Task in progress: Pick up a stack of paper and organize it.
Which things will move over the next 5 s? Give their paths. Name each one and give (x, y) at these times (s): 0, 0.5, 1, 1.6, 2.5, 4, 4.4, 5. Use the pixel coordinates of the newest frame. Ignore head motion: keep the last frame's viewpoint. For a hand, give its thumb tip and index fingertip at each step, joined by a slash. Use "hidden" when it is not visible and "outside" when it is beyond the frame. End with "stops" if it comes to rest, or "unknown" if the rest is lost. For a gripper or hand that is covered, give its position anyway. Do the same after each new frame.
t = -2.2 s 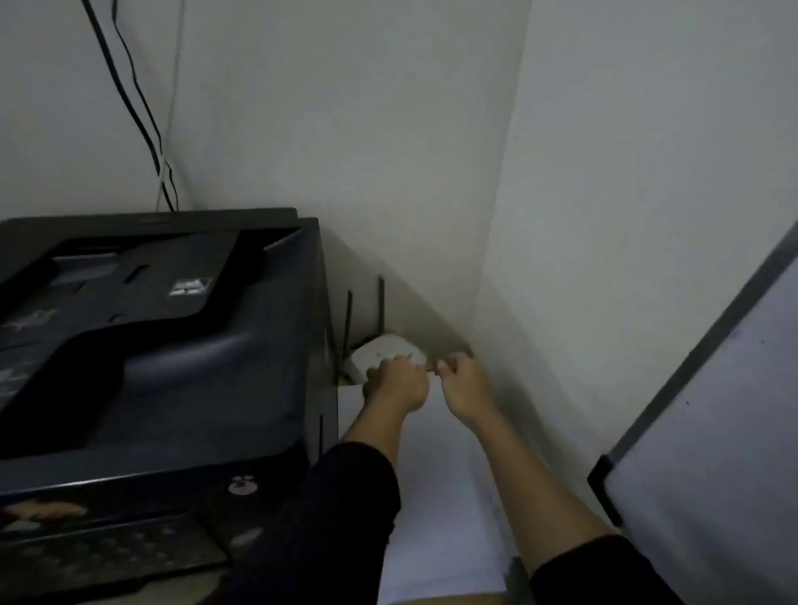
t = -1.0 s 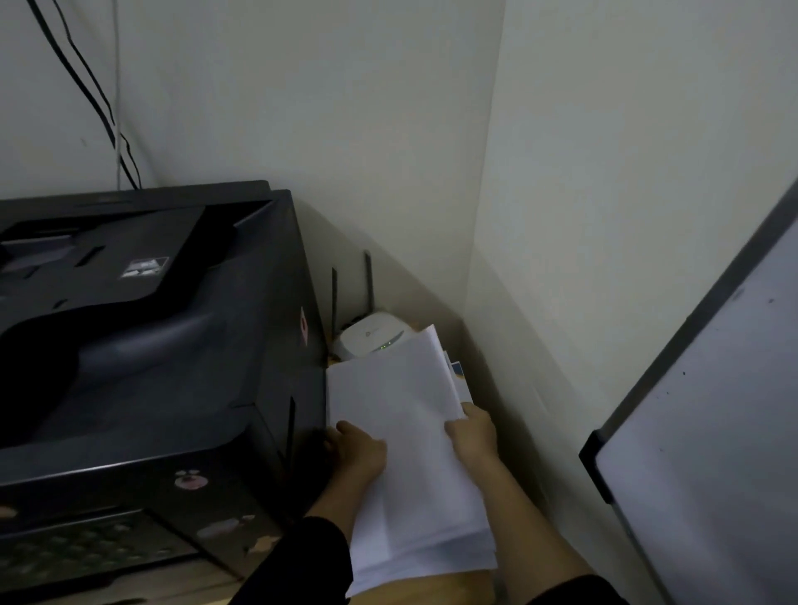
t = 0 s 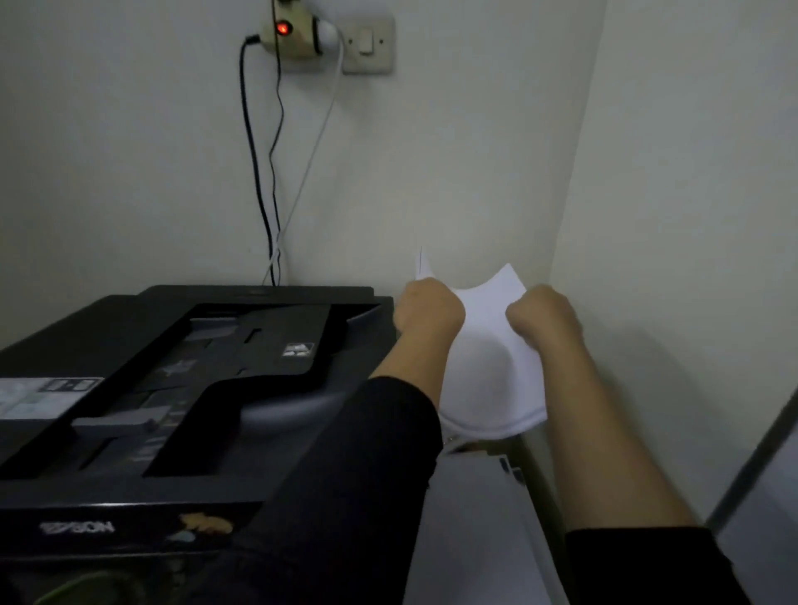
stack of white paper: (480, 349) (250, 316) (110, 210) (104, 229) (107, 230) (110, 232) (82, 228) (88, 345)
left hand: (431, 303)/(428, 304) (180, 277)/(193, 282) (15, 231)/(14, 217) outside/(6, 192) (8, 199)/(20, 194) (36, 299)/(32, 296) outside/(1, 267) (8, 349)/outside
right hand: (525, 314)/(525, 314) (283, 269)/(273, 278) (151, 240)/(179, 221) (134, 215)/(170, 207) (129, 237)/(154, 230) (134, 290)/(157, 282) (126, 275)/(118, 275) (121, 342)/(136, 338)

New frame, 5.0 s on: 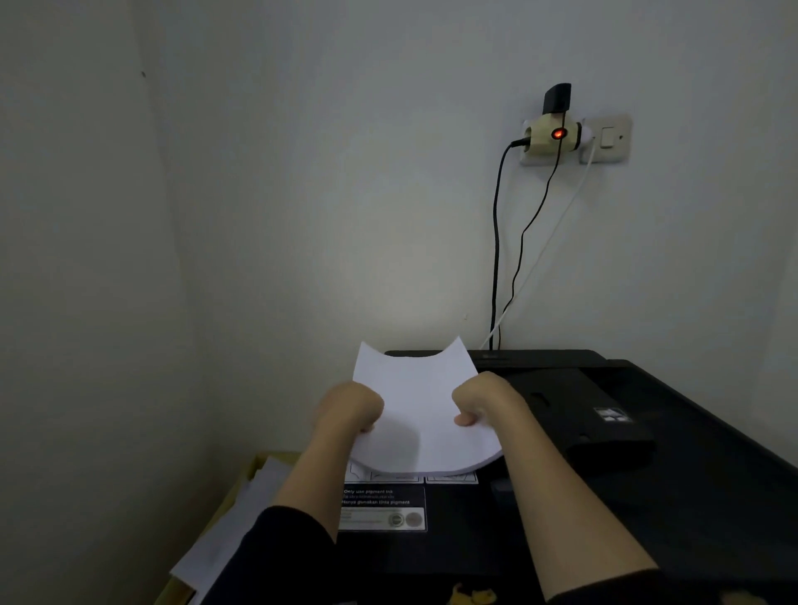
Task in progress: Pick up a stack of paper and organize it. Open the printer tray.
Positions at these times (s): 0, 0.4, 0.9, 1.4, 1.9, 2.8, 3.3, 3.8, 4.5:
left hand: (363, 413)/(364, 421) (354, 427)/(316, 384) (445, 387)/(411, 342) outside outside outside outside outside outside
right hand: (458, 406)/(456, 402) (472, 427)/(503, 389) (504, 394)/(510, 356) outside outside outside outside outside outside

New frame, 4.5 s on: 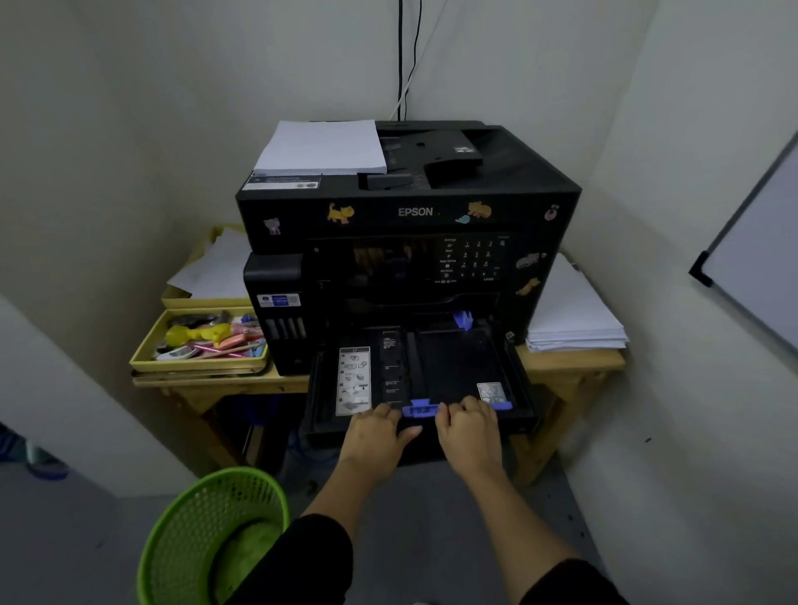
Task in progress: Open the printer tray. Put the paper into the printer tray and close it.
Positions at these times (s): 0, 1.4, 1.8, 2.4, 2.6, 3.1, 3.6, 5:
stack of white paper: (323, 146) (323, 146) (323, 146) (328, 145) (330, 147) (328, 112) (311, 36) (342, 68)
black printer paper tray: (419, 382) (426, 405) stops
left hand: (418, 423)/(398, 414) (397, 235)/(376, 219) (329, 124)/(310, 113) (294, 148)/(285, 151) (294, 148)/(284, 152) (287, 110)/(280, 133) (264, 67)/(249, 69) (293, 89)/(290, 98)
right hand: (445, 412)/(452, 427) (432, 245)/(438, 241) (391, 126)/(395, 128) (364, 151)/(375, 157) (364, 145)/(374, 146) (376, 111)/(385, 117) (353, 82)/(365, 75) (398, 99)/(398, 113)

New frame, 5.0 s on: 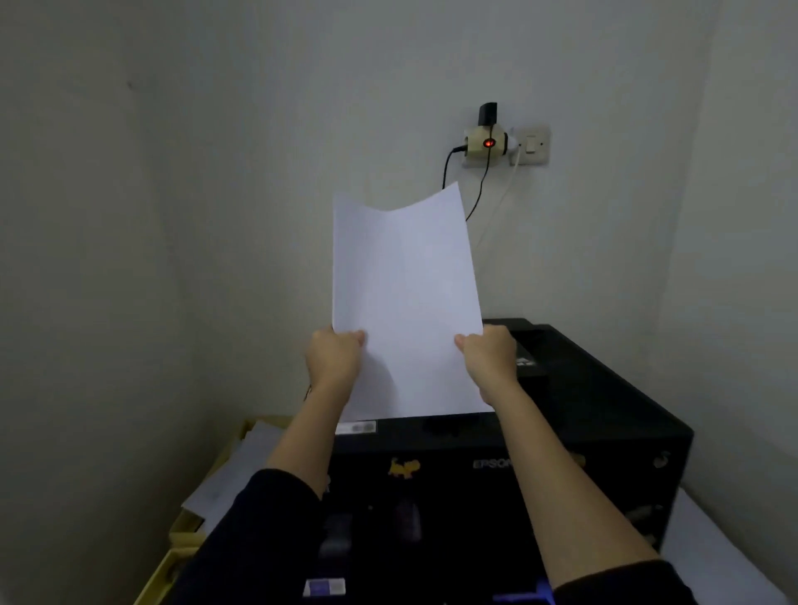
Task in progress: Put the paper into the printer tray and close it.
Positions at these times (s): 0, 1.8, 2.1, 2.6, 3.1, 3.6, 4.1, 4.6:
stack of white paper: (405, 309) outside outside outside outside outside outside outside
left hand: (357, 333)/(352, 337) outside outside outside outside outside outside outside
right hand: (465, 341)/(464, 350) outside outside outside outside outside outside outside

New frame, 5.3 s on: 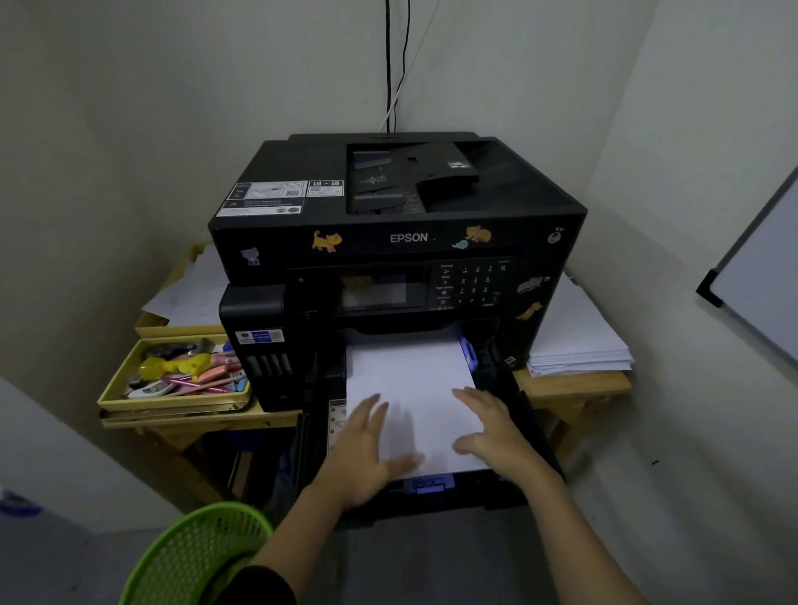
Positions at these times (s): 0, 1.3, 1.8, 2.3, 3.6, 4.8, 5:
stack of white paper: (415, 403) (407, 365) (404, 358) (407, 349) hidden hidden hidden
black printer paper tray: (421, 422) (412, 387) (412, 382) (412, 374) (406, 356) stops
left hand: (426, 453)/(387, 389) (397, 431)/(388, 370) (384, 386)/(298, 412) (360, 344)/(361, 378) (360, 318)/(366, 339) (432, 368)/(386, 363) (495, 381)/(462, 358)
right hand: (454, 441)/(454, 383) (434, 411)/(428, 361) (451, 389)/(519, 383) (465, 348)/(490, 387) (455, 318)/(464, 348) (473, 352)/(497, 360) (524, 353)/(538, 356)

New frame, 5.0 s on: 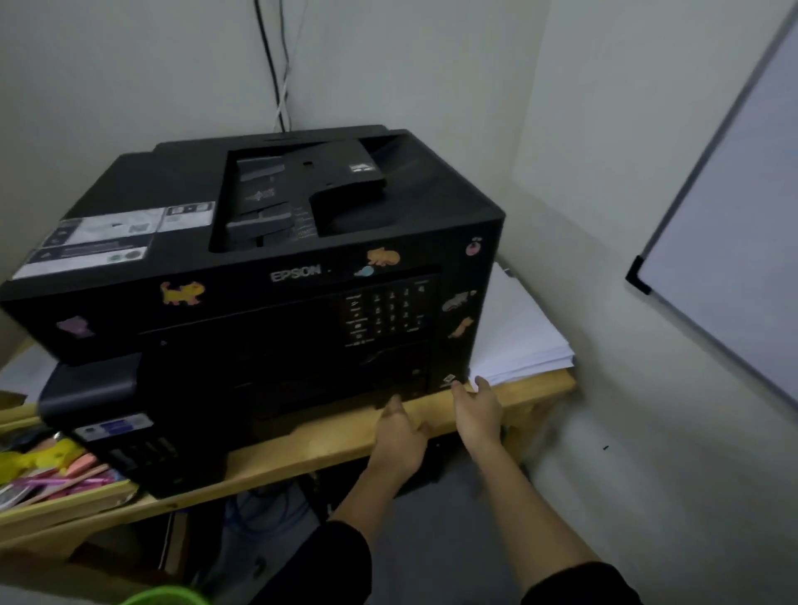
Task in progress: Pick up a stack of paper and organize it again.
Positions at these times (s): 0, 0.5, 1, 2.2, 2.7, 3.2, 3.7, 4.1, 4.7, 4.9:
stack of white paper: (512, 323) (512, 323) (493, 310) (533, 210) (437, 132) (201, 106) (109, 58) (98, 53) (104, 50) (110, 52)
left hand: (429, 419)/(391, 392) (512, 342)/(497, 321) (504, 354)/(476, 346) (519, 207)/(479, 185) (373, 116)/(358, 122) (138, 132)/(118, 129) (63, 138)/(39, 122) (6, 41)/outside (29, 64)/(15, 63) (47, 97)/(33, 100)
right hand: (457, 380)/(474, 376) (548, 319)/(551, 315) (533, 318)/(549, 315) (570, 252)/(567, 266) (495, 149)/(498, 158) (278, 134)/(272, 141) (203, 135)/(212, 104) (170, 69)/(196, 56) (173, 85)/(184, 67) (186, 102)/(198, 82)

